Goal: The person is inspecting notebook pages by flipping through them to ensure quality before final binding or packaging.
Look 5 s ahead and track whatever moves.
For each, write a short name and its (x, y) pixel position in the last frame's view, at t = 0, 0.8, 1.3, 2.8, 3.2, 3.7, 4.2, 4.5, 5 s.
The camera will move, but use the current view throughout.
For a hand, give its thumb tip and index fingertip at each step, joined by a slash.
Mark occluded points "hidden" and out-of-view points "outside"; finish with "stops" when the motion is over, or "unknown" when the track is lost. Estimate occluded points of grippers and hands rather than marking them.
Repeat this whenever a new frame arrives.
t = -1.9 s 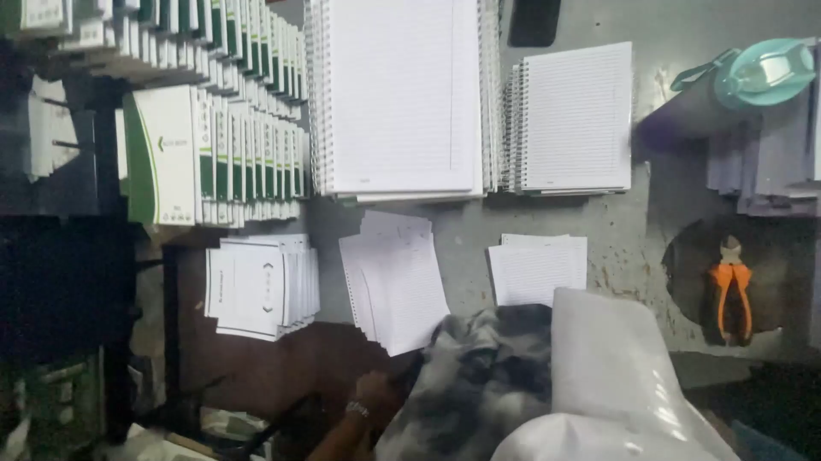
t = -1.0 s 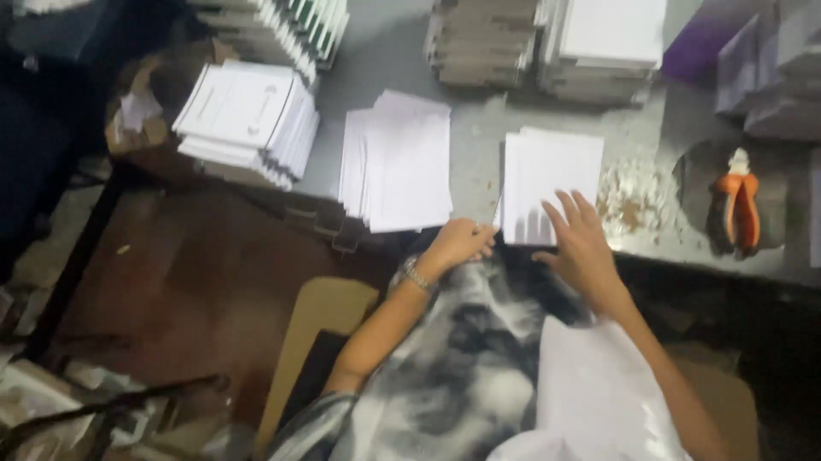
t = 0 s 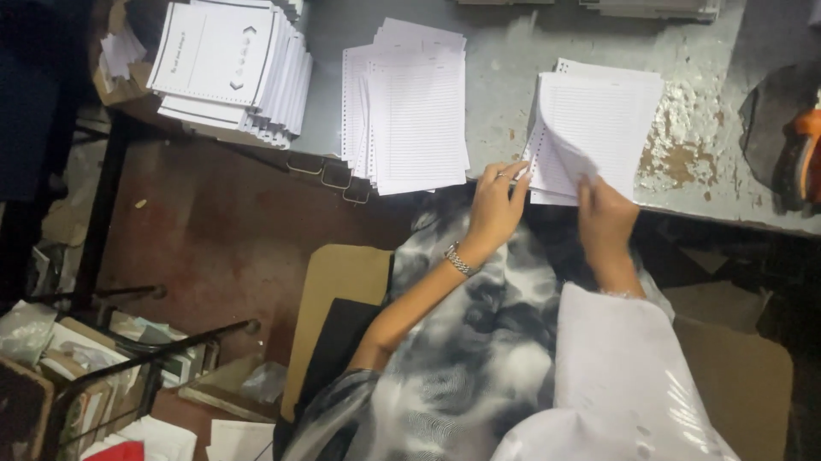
bunch of lined punched pages: (594, 133) (602, 129) (605, 130) (592, 128) (591, 129) (592, 129) (595, 127) (588, 134) (571, 155)
left hand: (525, 179)/(524, 164) (569, 185)/(575, 168) (576, 187)/(575, 137) (590, 179)/(563, 133) (584, 186)/(561, 138) (579, 189)/(561, 141) (573, 181)/(561, 144) (519, 179)/(518, 204) (513, 172)/(534, 189)
right hand: (582, 180)/(584, 190) (583, 192)/(594, 170) (586, 189)/(599, 171) (606, 180)/(600, 176) (610, 183)/(604, 176) (615, 184)/(606, 174) (593, 187)/(595, 172) (548, 215)/(567, 169) (571, 219)/(555, 197)

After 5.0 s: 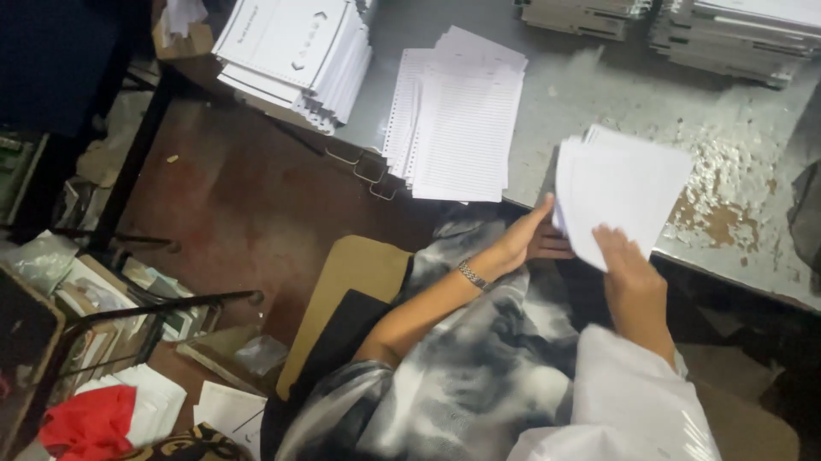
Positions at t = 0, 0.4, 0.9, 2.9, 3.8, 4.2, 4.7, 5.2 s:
bunch of lined punched pages: (618, 195) (562, 187) (462, 124) (455, 136) stops
page bundle with printed title sheet: hidden hidden hidden outside (638, 205) (634, 205) (634, 201) (652, 195)
left hand: (555, 199)/(569, 220) (525, 198)/(517, 173) (445, 129)/(426, 109) (639, 199)/(642, 130) (612, 205)/(604, 177) (599, 199)/(594, 180) (588, 201)/(588, 172) (599, 216)/(588, 206)
right hand: (605, 258)/(593, 233) (573, 292)/(589, 259) (702, 281)/(741, 252) outside (664, 229)/(688, 206) (653, 230)/(674, 212) (644, 233)/(664, 219) (649, 225)/(660, 226)

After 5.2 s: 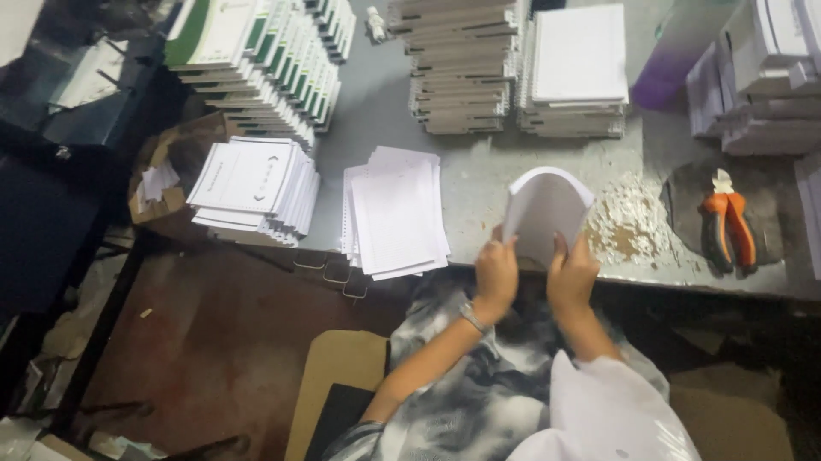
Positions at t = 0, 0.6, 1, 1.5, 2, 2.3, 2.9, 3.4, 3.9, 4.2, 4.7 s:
page bundle with printed title sheet: (548, 213) (537, 243) (531, 249) (535, 236) (532, 216) (538, 213) (542, 211) (542, 215) stops
left hand: (514, 238)/(506, 234) (507, 249)/(494, 242) (500, 243)/(490, 229) (517, 207)/(523, 201) (524, 204)/(536, 199) (544, 220)/(546, 208) (541, 211)/(545, 199) (545, 213)/(545, 201) (546, 215)/(546, 203) (546, 214)/(546, 200) (549, 220)/(548, 207)
right hand: (558, 237)/(566, 236) (555, 252)/(568, 239) (555, 254)/(565, 234) (565, 228)/(567, 214) (531, 225)/(566, 194) (541, 233)/(578, 204) (546, 219)/(598, 237) (553, 236)/(600, 242) (556, 251)/(586, 225) (552, 234)/(595, 238) (550, 245)/(607, 233)

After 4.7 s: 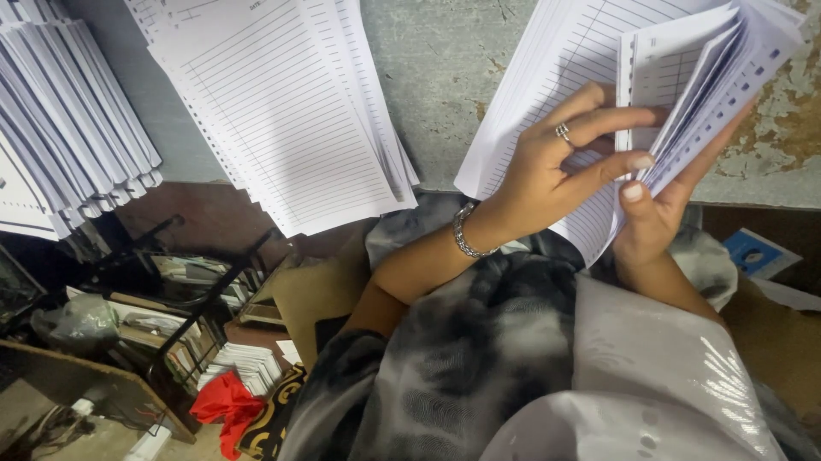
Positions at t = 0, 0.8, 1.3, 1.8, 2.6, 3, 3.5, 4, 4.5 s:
page bundle with printed title sheet: (622, 102) (625, 103) (624, 104) (624, 105) (672, 161) (604, 222) (577, 203) (619, 163) (574, 222)
thin bunch of lined pages: hidden hidden hidden hidden (598, 120) (330, 100) (274, 90) (278, 104) (278, 104)
left hand: (640, 165)/(648, 119) (643, 160)/(654, 115) (633, 155)/(632, 108) (649, 166)/(651, 132) (597, 187)/(572, 121) (207, 208)/(188, 172) (200, 198)/(174, 183) (465, 258)/(519, 236) (414, 195)/(479, 163)
right hand: (624, 177)/(777, 110) (637, 180)/(732, 118) (631, 181)/(739, 116) (637, 179)/(740, 118) (661, 220)/(789, 170) (518, 300)/(512, 252) (515, 277)/(512, 275) (612, 257)/(614, 242) (607, 309)/(632, 257)

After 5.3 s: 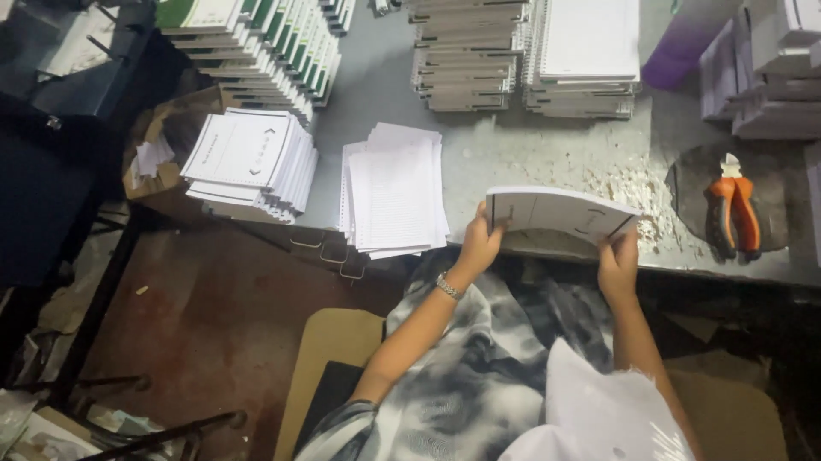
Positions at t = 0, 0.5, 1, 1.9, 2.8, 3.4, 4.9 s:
page bundle with printed title sheet: (561, 215) (564, 226) (562, 223) (395, 281) (196, 160) (195, 169) (230, 175)
left hand: (508, 219)/(499, 200) (502, 230)/(493, 207) (495, 231)/(499, 212) (347, 266)/(353, 252) (171, 236)/(195, 224) (186, 216)/(194, 215) (294, 215)/(307, 219)
right hand: (603, 238)/(614, 212) (598, 254)/(626, 230) (602, 254)/(613, 228) (431, 248)/(420, 241) (233, 163)/(241, 168) (242, 164)/(246, 167) unknown

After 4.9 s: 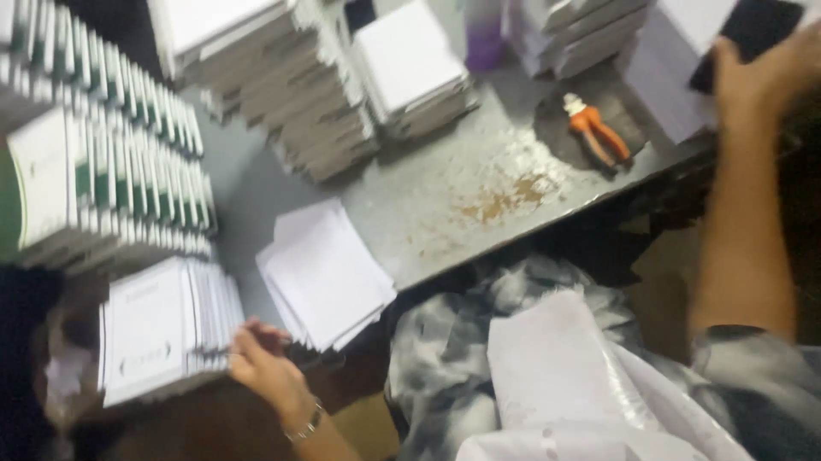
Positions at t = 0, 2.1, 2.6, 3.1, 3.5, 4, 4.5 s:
left hand: (238, 331)/(254, 327) (332, 308)/(348, 305) (306, 320)/(307, 318) (434, 276)/(430, 257) (407, 282)/(410, 260) (408, 284)/(408, 265) (448, 253)/(486, 242)

